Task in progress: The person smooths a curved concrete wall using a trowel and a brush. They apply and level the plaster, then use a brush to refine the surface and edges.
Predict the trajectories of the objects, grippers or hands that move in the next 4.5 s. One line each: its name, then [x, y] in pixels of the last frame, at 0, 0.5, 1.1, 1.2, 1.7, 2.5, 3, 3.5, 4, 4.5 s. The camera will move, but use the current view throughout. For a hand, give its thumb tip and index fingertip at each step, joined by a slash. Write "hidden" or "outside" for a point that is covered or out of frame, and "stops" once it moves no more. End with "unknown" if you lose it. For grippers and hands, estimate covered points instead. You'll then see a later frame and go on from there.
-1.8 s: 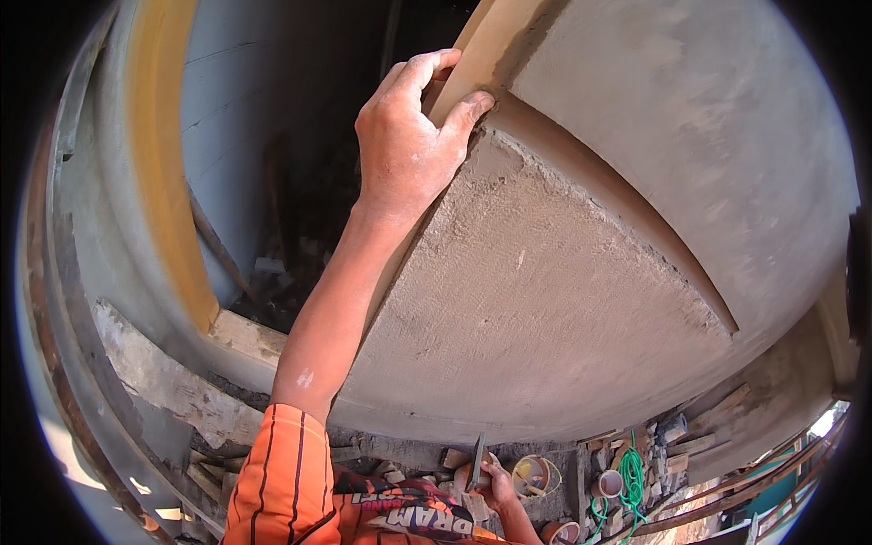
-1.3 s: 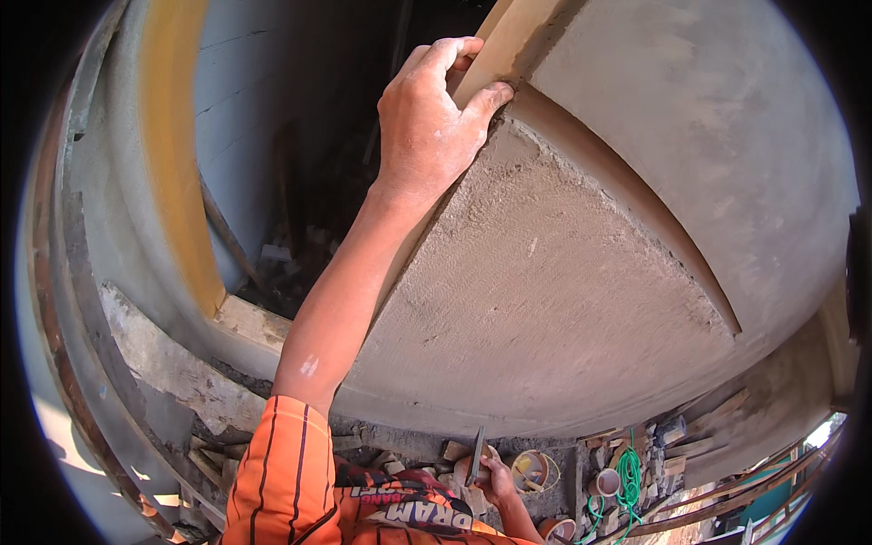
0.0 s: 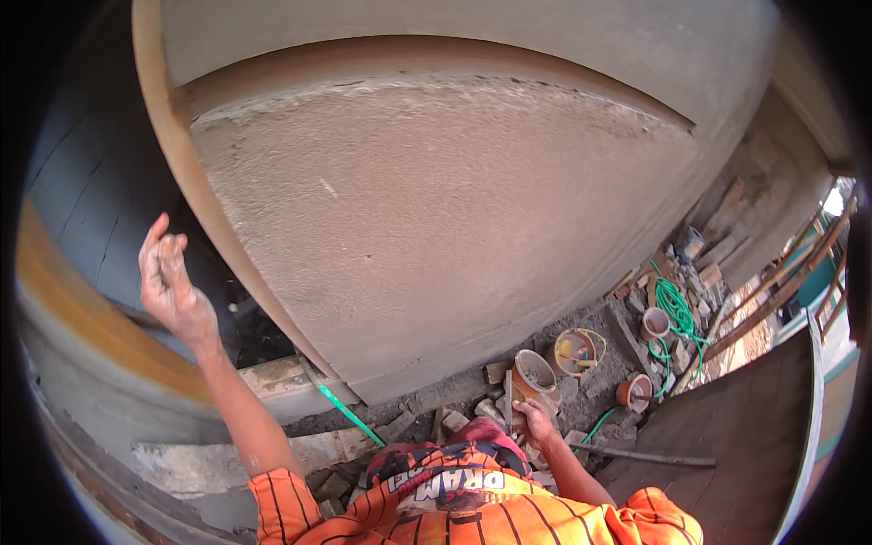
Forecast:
flat steel plastering trowel: [510, 401] [510, 396] [505, 394] [505, 396] [498, 398] [509, 410] [517, 404] [443, 447] [467, 464] [455, 428]
red-handled paintbrush: hidden hidden hidden hidden [573, 360] [573, 360] [573, 360] [573, 360] [586, 356] [586, 340]
left hand: [174, 239]/[178, 230] [189, 160]/[205, 92] [210, 234]/[216, 211] [224, 266]/[229, 253] [377, 441]/[375, 423] [474, 418]/[488, 437] [499, 405]/[515, 411] [447, 456]/[451, 459] [471, 466]/[471, 475] [466, 447]/[462, 447]
right hand: [516, 403]/[517, 406] [517, 396]/[517, 398] [513, 397]/[515, 400] [513, 398]/[515, 402] [501, 405]/[501, 405] [520, 416]/[518, 411] [539, 398]/[527, 396] [573, 376]/[572, 369] [581, 359]/[582, 358] [590, 344]/[585, 343]

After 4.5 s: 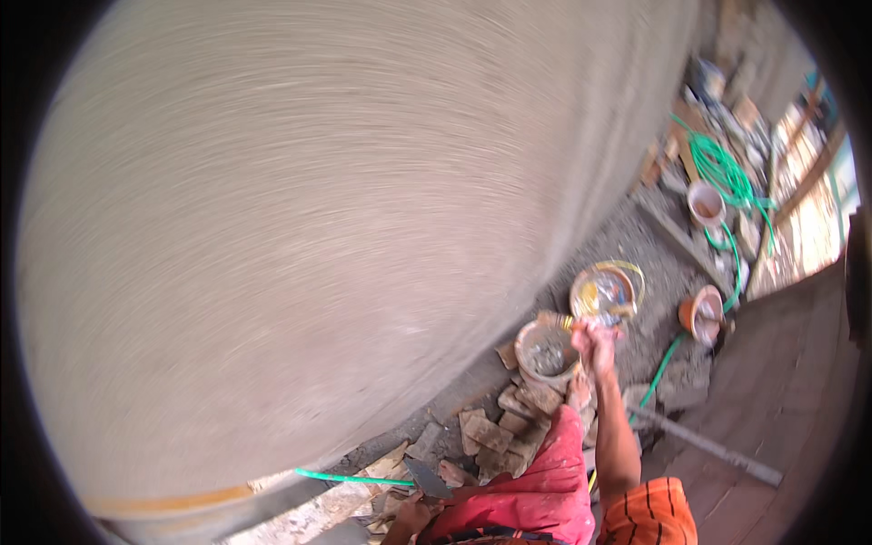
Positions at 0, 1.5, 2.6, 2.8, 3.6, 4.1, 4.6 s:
flat steel plastering trowel: [425, 478] [342, 491] [333, 490] [338, 494] [342, 495] [323, 479] [326, 495]
left hand: [437, 500]/[440, 494] [341, 501]/[348, 492] [333, 501]/[341, 491] [336, 503]/[343, 494] [339, 503]/[345, 498] [326, 494]/[331, 485] [326, 502]/[332, 494]

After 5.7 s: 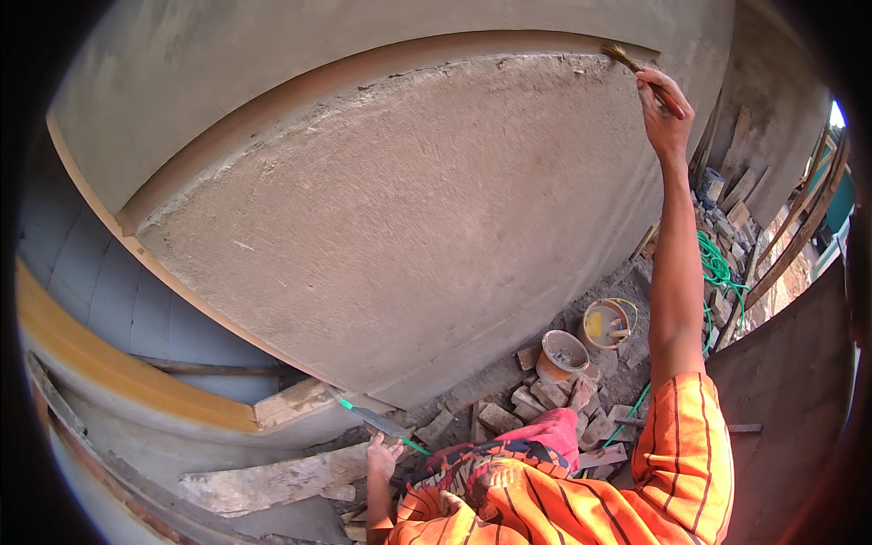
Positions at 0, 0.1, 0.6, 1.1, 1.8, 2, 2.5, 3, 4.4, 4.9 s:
flat steel plastering trowel: [383, 424] [386, 424] [396, 422] [390, 422] [399, 403] [391, 420] [388, 412] [391, 426] [390, 418] [386, 412]
red-handled paintbrush: [646, 79] [661, 92] [122, 203] [372, 49] [248, 95] [481, 38] [170, 250] [557, 81] [285, 146] [179, 275]
left hand: [378, 434]/[383, 430] [383, 433]/[388, 429] [396, 434]/[401, 430] [390, 435]/[395, 431] [398, 420]/[403, 413] [392, 434]/[397, 428] [387, 427]/[390, 422] [387, 437]/[393, 434] [390, 431]/[394, 426] [388, 428]/[392, 421]
right hand: [642, 82]/[642, 74] [657, 92]/[659, 85] [113, 212]/[113, 204] [377, 43]/[380, 34] [249, 89]/[255, 76] [495, 33]/[494, 27] [178, 247]/[158, 253] [534, 71]/[541, 67] [296, 157]/[269, 161] [197, 280]/[174, 287]

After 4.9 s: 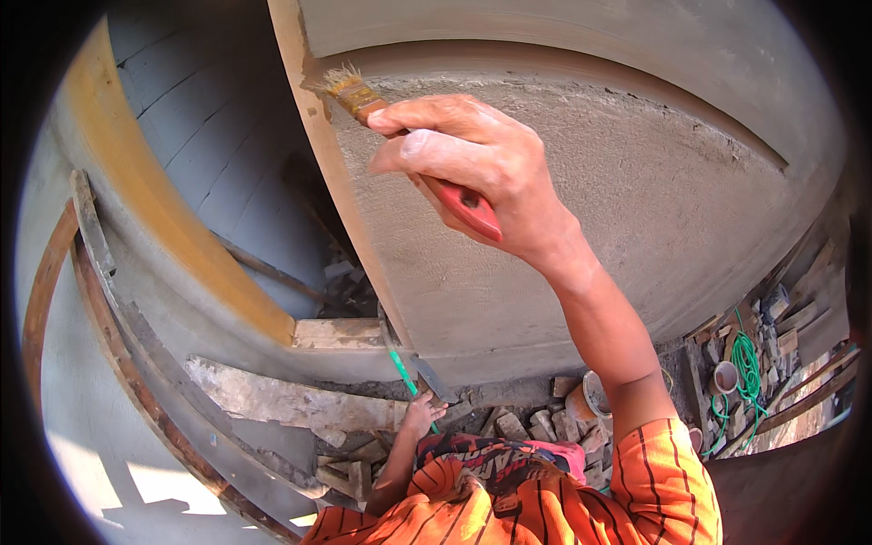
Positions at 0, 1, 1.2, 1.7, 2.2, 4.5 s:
flat steel plastering trowel: [433, 379] [445, 381] [454, 381] [545, 342] [542, 321] [527, 379]
red-handled paintbrush: [406, 147] [711, 141] [751, 165] [643, 310] [618, 334] [751, 364]
left hand: [428, 394]/[434, 389] [441, 393]/[444, 392] [450, 394]/[455, 393] [519, 354]/[542, 353] [521, 338]/[542, 336] [511, 379]/[521, 385]
right hand: [420, 164]/[399, 155] [701, 149]/[699, 141] [744, 167]/[744, 160] [655, 305]/[653, 301] [613, 339]/[615, 335] [753, 364]/[753, 361]

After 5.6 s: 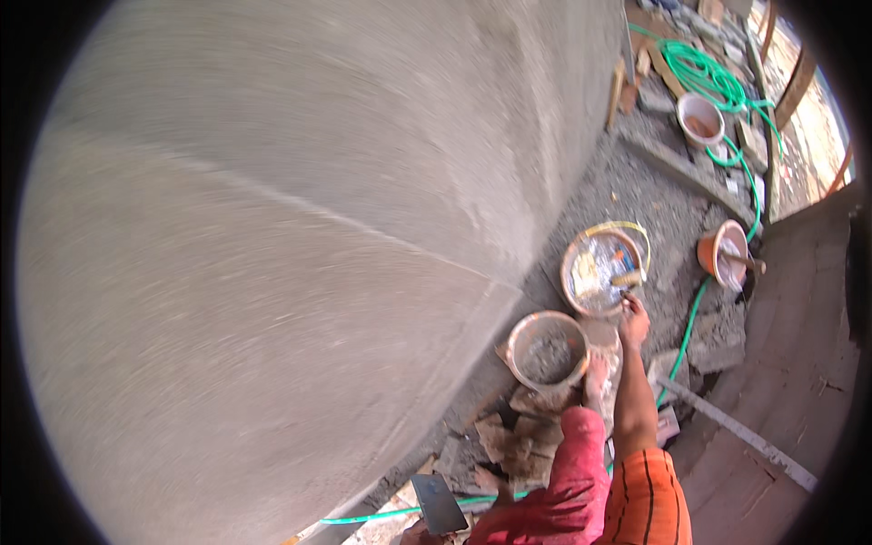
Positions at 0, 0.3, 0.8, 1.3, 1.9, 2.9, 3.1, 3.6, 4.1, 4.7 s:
flat steel plastering trowel: [439, 503] [408, 502] [381, 524] [389, 527] [374, 525] [366, 521] [366, 529] stops
red-handled paintbrush: [624, 292] [709, 191] hidden hidden hidden hidden hidden hidden hidden hidden
left hand: [427, 521]/[443, 516] [408, 527]/[419, 515] [371, 540]/[393, 528] [378, 541]/[398, 534] [365, 539]/[384, 532] [357, 536]/[376, 529] [358, 543]/[376, 535] outside/[372, 536] [359, 544]/[376, 535] outside/[377, 538]
right hand: [625, 302]/[627, 296] [758, 234]/[745, 211] unknown

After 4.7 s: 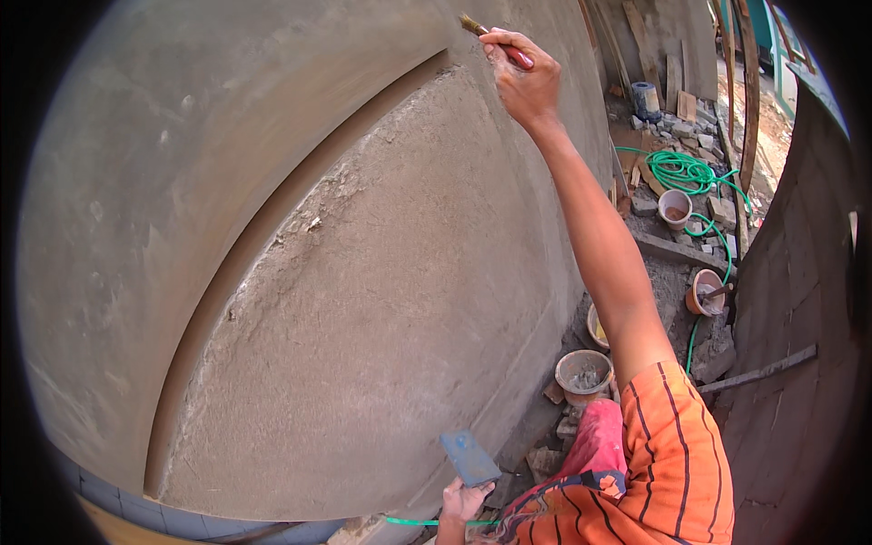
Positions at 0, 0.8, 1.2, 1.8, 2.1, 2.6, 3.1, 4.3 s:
flat steel plastering trowel: [470, 458] [471, 456] [476, 456] [462, 468] [450, 472] [426, 498] [417, 495] [415, 505]
red-handled paintbrush: [496, 41] [350, 143] [286, 197] [273, 111] [152, 516] [64, 430] [124, 529] [117, 492]
left hand: [458, 476]/[475, 465] [458, 474]/[475, 463] [463, 472]/[479, 464] [453, 488]/[468, 478] [449, 491]/[458, 476] [430, 513]/[434, 500] [423, 510]/[422, 495] [421, 520]/[420, 504]
right hand: [481, 52]/[475, 45] [363, 142]/[354, 140] [292, 215]/[284, 213] [264, 130]/[255, 119] [162, 527]/[151, 524] unknown

